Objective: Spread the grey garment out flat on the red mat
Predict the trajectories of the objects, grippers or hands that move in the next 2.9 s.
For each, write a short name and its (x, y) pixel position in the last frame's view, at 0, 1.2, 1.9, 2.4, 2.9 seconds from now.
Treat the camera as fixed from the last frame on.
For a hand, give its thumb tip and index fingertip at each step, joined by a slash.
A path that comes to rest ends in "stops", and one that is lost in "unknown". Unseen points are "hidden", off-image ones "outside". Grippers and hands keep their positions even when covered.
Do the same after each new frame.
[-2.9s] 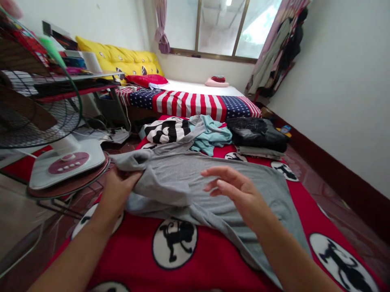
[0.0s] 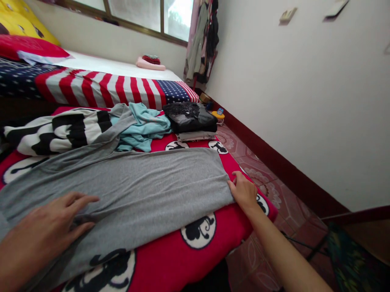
grey long-sleeved garment: (122, 191) (160, 182) (161, 187) (154, 193) (141, 199)
right hand: (229, 179)/(231, 174) (192, 189)/(195, 172) (197, 189)/(198, 176) stops

